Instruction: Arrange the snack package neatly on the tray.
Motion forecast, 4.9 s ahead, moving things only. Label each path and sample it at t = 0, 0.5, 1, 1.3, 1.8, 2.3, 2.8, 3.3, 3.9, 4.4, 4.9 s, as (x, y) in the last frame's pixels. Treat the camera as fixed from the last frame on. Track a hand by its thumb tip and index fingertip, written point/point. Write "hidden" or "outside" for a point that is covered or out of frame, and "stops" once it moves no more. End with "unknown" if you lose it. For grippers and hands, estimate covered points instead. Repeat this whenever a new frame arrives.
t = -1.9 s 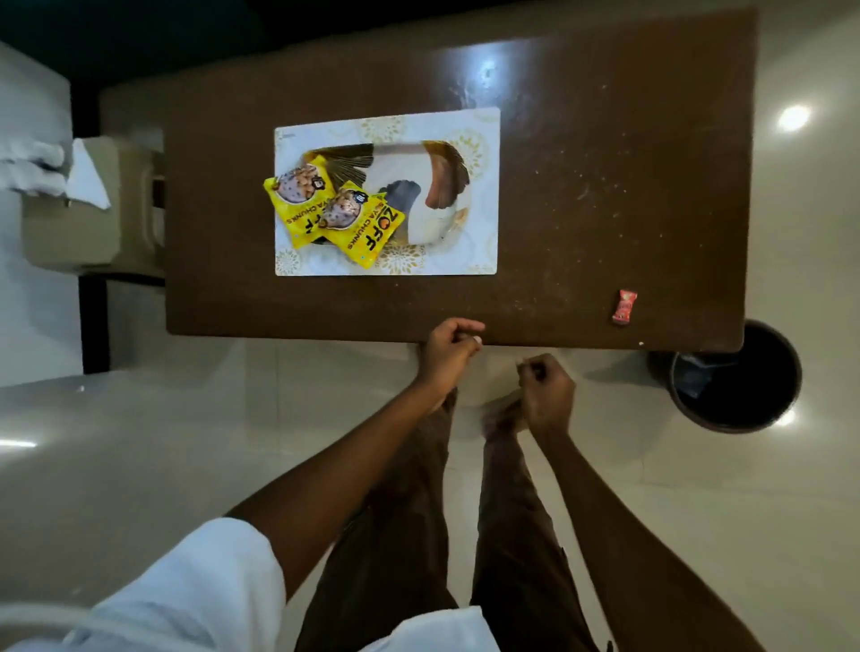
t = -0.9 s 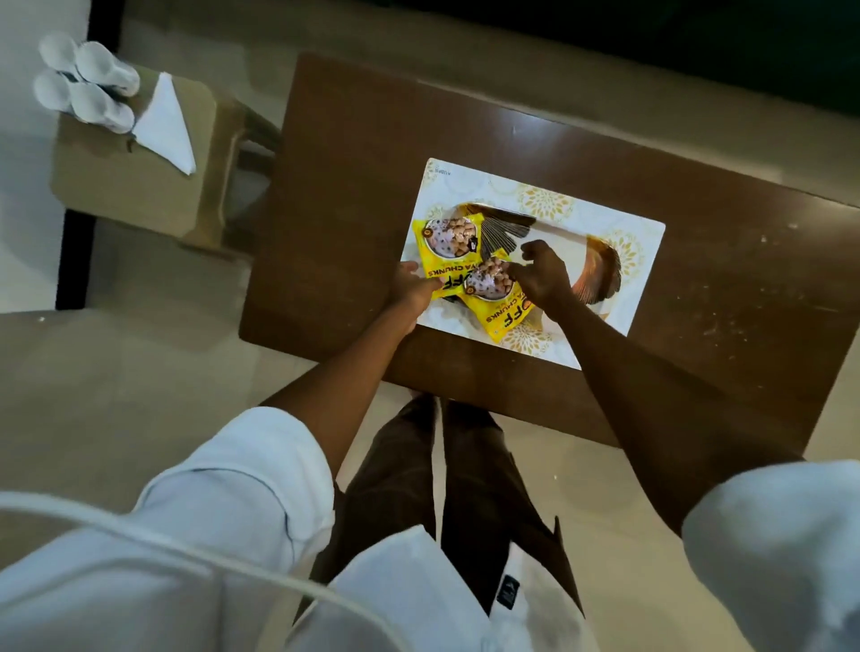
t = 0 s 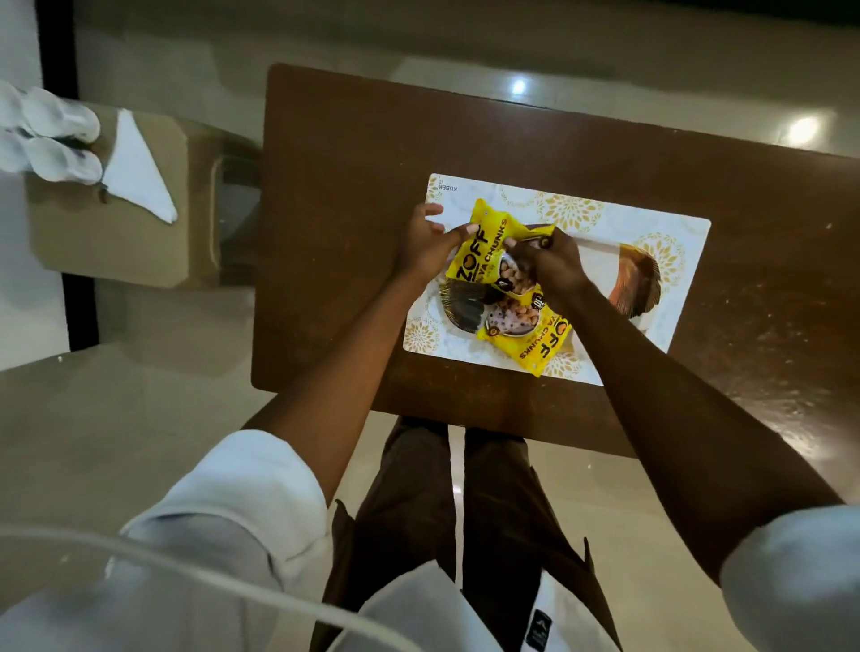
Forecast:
yellow Zoff snack packet: (496, 250) (488, 241) (481, 243) (486, 227) (488, 238) stops
yellow Zoff snack packet: (525, 331) (525, 331) (525, 331) (525, 331) (525, 331) (519, 338) (489, 301) (477, 303) (478, 299) (475, 304) (478, 312)
left hand: (472, 231)/(447, 217) (457, 244)/(453, 256) (461, 267)/(431, 251) (464, 268)/(470, 247) (484, 284)/(471, 288) (508, 322)/(490, 322) (487, 305)/(471, 292) (468, 302)/(456, 304) (458, 296)/(440, 290) (448, 293)/(425, 254) (449, 300)/(430, 266)
right hand: (505, 247)/(511, 242) (495, 248)/(505, 249) (483, 277)/(520, 247) (492, 265)/(499, 249) (540, 261)/(547, 265) (515, 314)/(537, 324) (487, 315)/(488, 310) (484, 308)/(496, 297) (507, 299)/(520, 298) (504, 307)/(533, 283) (508, 319)/(528, 290)

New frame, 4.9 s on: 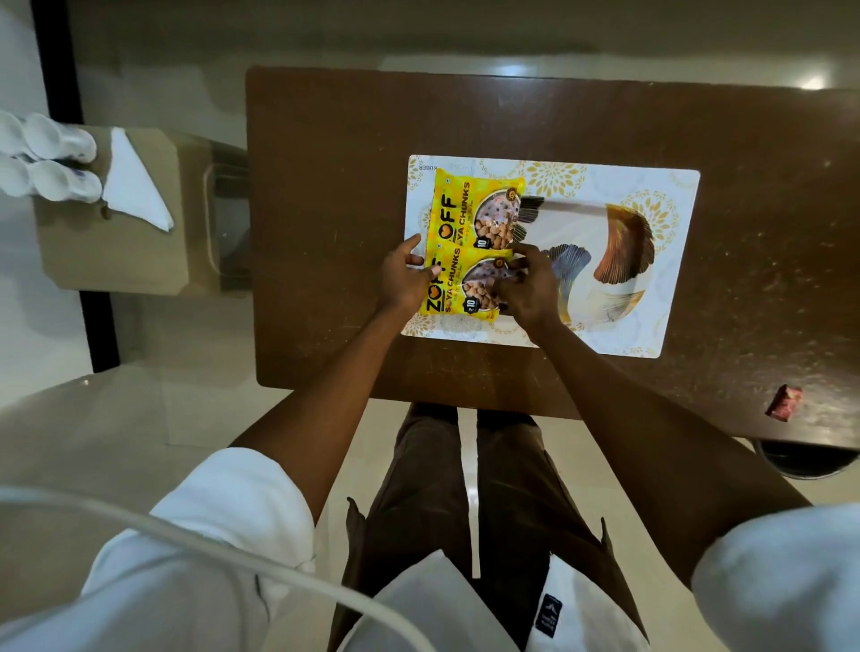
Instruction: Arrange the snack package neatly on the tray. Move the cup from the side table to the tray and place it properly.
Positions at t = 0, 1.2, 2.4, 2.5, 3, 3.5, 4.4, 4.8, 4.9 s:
small white cup: (64, 183) (64, 183) (25, 173) (30, 168) (28, 164) outside (552, 188) (538, 208) (542, 208)
small white cup: (58, 140) (58, 140) outside outside outside outside (654, 185) (629, 201) (634, 204)
left hand: (436, 275)/(414, 244) outside (29, 175)/outside (37, 177)/outside (42, 172)/outside outside (567, 218)/(561, 174) (555, 232)/(548, 189) (559, 235)/(550, 186)

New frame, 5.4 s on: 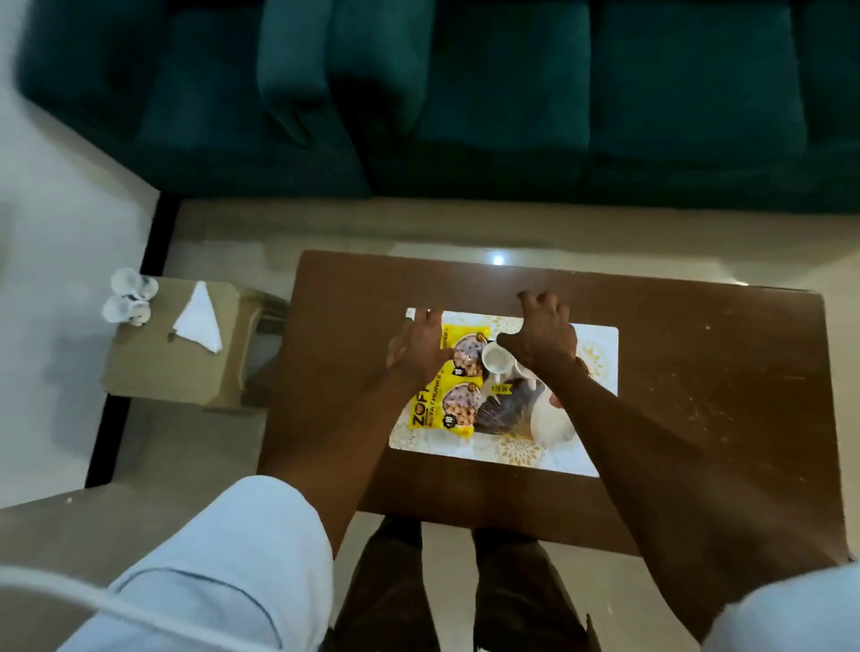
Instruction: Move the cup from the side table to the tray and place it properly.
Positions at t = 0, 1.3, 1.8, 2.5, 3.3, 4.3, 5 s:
small white cup: (122, 311) (66, 266) (148, 289) (104, 223) (467, 192) (475, 389) (481, 394)
small white cup: (132, 284) (40, 238) (127, 279) (65, 213) (503, 193) (505, 392) (507, 397)
left hand: (449, 354)/(430, 318) outside (81, 303)/(51, 287) (26, 232)/(15, 215) (437, 203)/(459, 176) (463, 400)/(484, 375) (460, 400)/(486, 377)
right hand: (492, 344)/(514, 305) outside (100, 293)/(66, 281) (54, 217)/(21, 202) (510, 220)/(510, 169) (515, 409)/(506, 373) (517, 417)/(504, 376)

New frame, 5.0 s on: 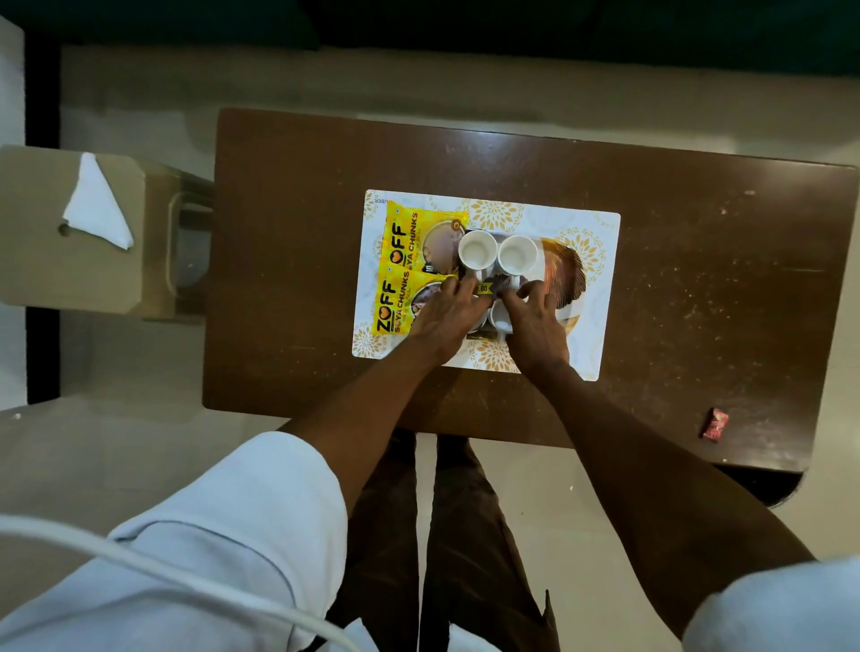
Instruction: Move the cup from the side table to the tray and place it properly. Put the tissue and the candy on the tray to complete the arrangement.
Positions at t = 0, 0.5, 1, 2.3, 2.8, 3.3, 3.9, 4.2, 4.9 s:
small white cup: (473, 315) (472, 323) (456, 297) stops
folded white tissue: (95, 206) (95, 206) (95, 206) (84, 186) (136, 215) outside hidden hidden (575, 262)
left hand: (452, 319)/(482, 293) (449, 332)/(485, 293) (363, 125)/outside (11, 208)/(5, 187) (71, 233)/(74, 224) outside unknown
right hand: (515, 339)/(503, 293) (519, 351)/(516, 305) (520, 51)/outside (24, 184)/(46, 155) (95, 217)/(114, 207) outside unknown

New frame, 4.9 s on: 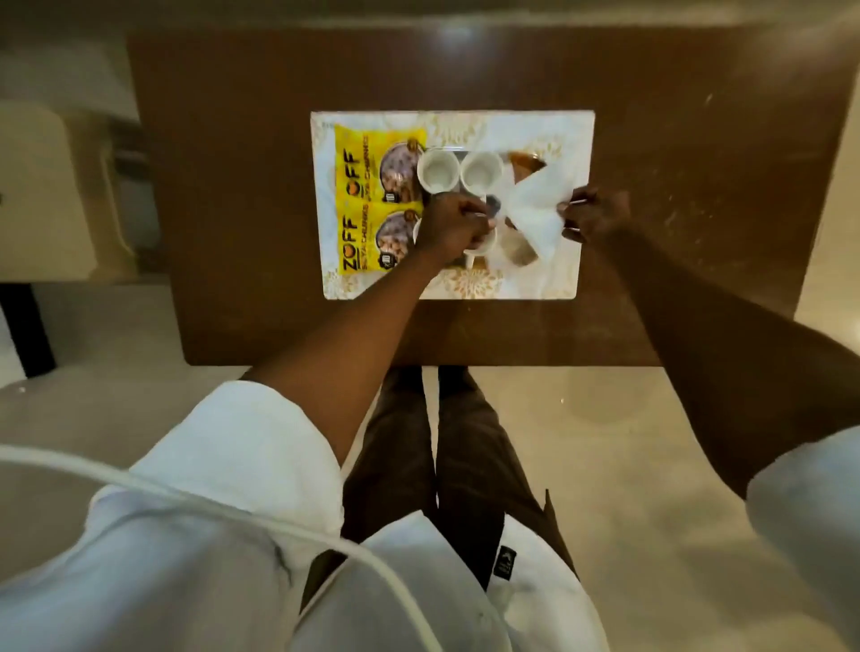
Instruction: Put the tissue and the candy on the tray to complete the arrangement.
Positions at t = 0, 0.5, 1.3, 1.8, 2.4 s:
folded white tissue: (536, 210) (504, 249) (510, 244) stops
red wrapped candy: (732, 357) (732, 357) (732, 357) (710, 361) (604, 269)
left hand: (483, 231)/(481, 226) (486, 267)/(481, 262) (676, 340)/(679, 328) (662, 368)/(662, 355) (579, 299)/(581, 282)
right hand: (559, 214)/(564, 206) (516, 249)/(526, 243) (721, 341)/(723, 340) (674, 363)/(678, 356) (582, 268)/(588, 267)

